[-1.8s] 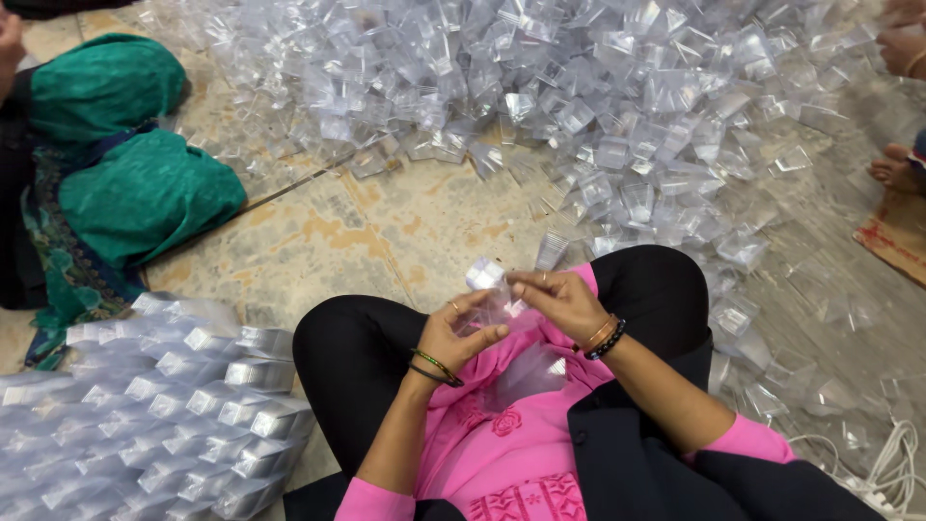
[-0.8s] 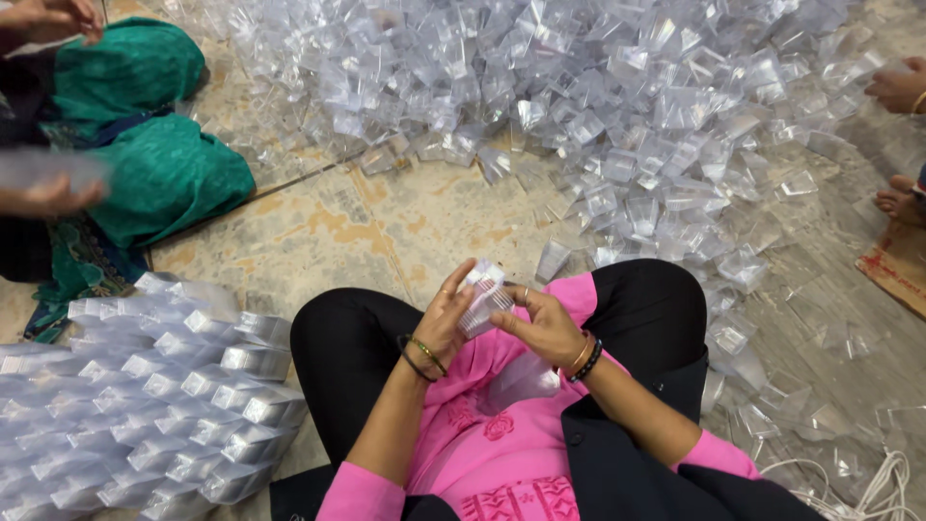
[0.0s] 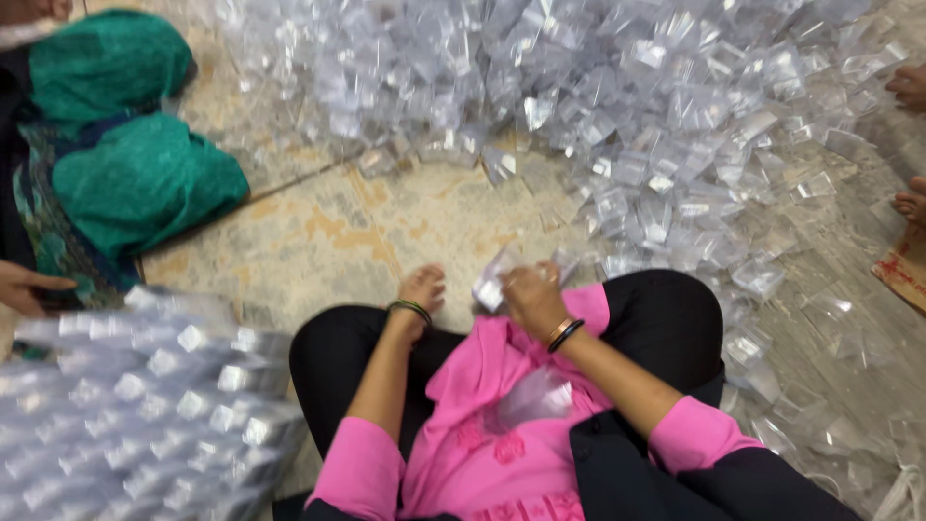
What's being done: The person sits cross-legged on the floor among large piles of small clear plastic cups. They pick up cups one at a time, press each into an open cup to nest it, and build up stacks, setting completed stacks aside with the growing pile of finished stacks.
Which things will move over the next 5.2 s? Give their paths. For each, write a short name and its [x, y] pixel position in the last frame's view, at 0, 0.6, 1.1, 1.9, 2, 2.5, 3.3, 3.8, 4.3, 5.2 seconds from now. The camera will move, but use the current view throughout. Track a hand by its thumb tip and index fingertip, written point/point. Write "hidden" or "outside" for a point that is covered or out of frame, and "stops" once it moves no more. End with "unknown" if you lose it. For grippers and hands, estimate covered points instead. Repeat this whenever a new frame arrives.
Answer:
stack of clear plastic cups: [493, 284] [488, 300] [488, 302] [488, 302] [488, 302] [488, 302] [499, 281] [506, 295] [512, 329] [457, 395]
clear plastic cup: [499, 165] [495, 157] [483, 200] [478, 242] [499, 233] [498, 250] hidden hidden hidden hidden
left hand: [443, 264]/[444, 259] [496, 282]/[499, 282] [448, 215]/[451, 217] [478, 238]/[469, 220] [471, 232]/[456, 217] [488, 256]/[483, 225] [500, 299]/[497, 273] [455, 288]/[501, 295] [506, 385]/[479, 311] [427, 379]/[474, 384]
right hand: [509, 296]/[501, 280] [489, 153]/[494, 163] [482, 196]/[483, 186] [493, 240]/[492, 235] [504, 233]/[504, 226] [513, 272]/[509, 250] [502, 276]/[497, 272] [560, 301]/[549, 286] [565, 359]/[555, 320] [473, 392]/[458, 353]

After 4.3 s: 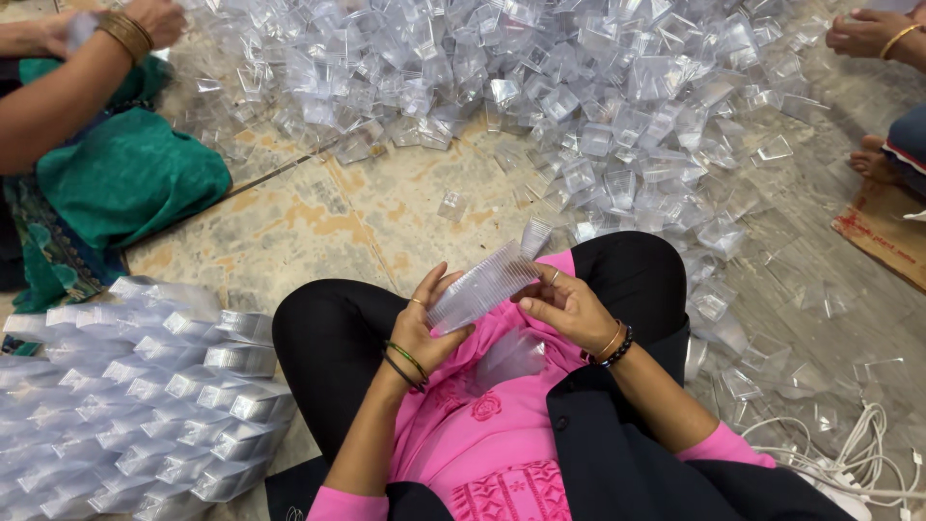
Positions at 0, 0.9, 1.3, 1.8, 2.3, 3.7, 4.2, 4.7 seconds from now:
stack of clear plastic cups: [482, 289] [434, 355] [438, 372] [448, 374] [451, 369] [462, 396] [468, 394] [501, 398]
stack of clear plastic cups: [508, 359] hidden hidden hidden hidden [507, 292] [485, 376] [518, 375]
left hand: [471, 330]/[443, 264] [399, 335]/[444, 335] [401, 342]/[453, 343] [414, 345]/[470, 351] [423, 344]/[475, 352] [421, 338]/[465, 331] [422, 350]/[484, 340] [487, 379]/[497, 347]
right hand: [526, 303]/[516, 270] [440, 338]/[427, 306] [450, 356]/[434, 310] [460, 355]/[452, 312] [466, 353]/[462, 303] [517, 340]/[536, 277] [510, 394]/[488, 332] [510, 311]/[499, 306]

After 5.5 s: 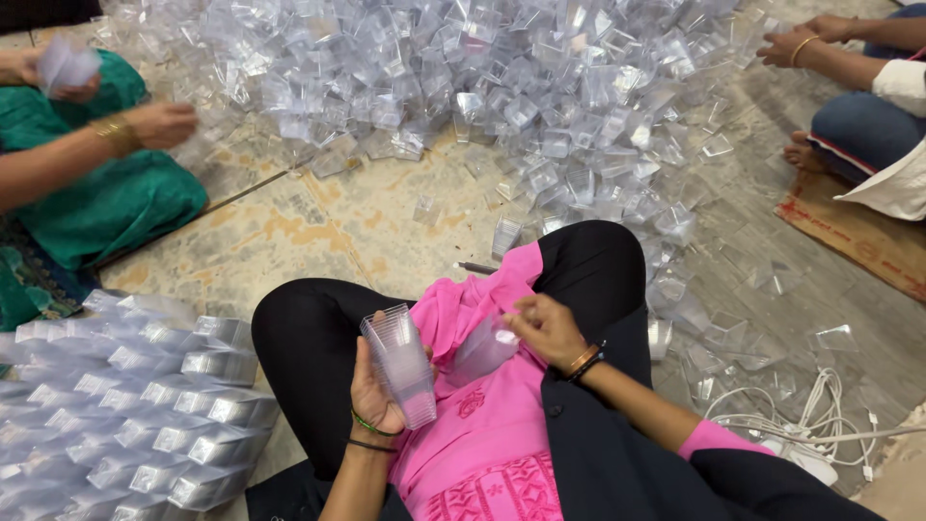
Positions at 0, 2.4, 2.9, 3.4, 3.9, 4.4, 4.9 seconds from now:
right hand: [512, 318]/[516, 313] [759, 296]/[763, 309] [647, 268]/[677, 283] [601, 159]/[608, 149] [877, 310]/outside [760, 261]/[772, 256] [801, 374]/[822, 367]

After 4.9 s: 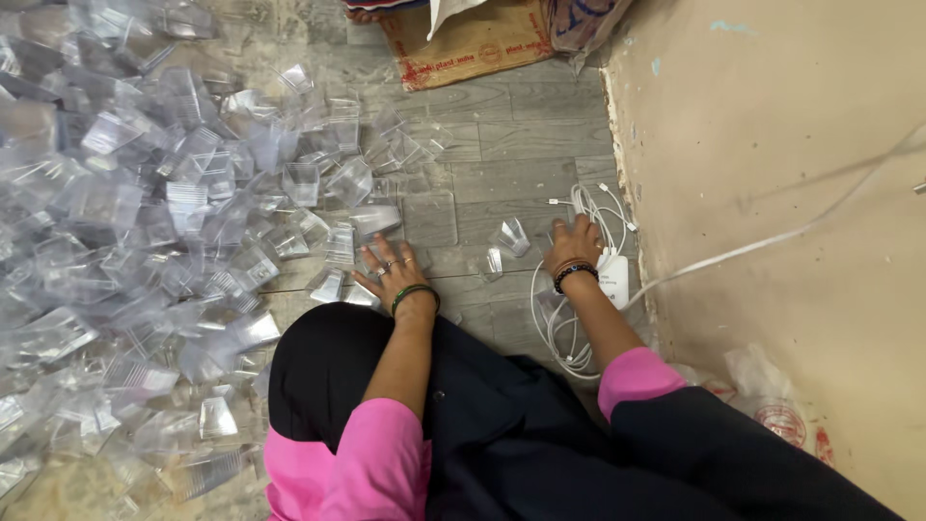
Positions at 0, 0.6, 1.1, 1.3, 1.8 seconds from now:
clear plastic cup: [514, 236] [505, 239] [461, 264] [358, 248] hidden
clear plastic cup: hidden [402, 275] [397, 277] [336, 268] hidden
clear plastic cup: hidden [529, 189] [529, 189] [529, 189] [529, 168]
left hand: [415, 284]/[407, 239] [447, 319]/[443, 306] [433, 292]/[418, 285] [378, 250]/[358, 255] [190, 354]/[130, 361]
right hand: [555, 252]/[558, 227] [513, 246]/[517, 234] [436, 274]/[459, 232] [346, 244]/[339, 228] [501, 184]/[515, 144]

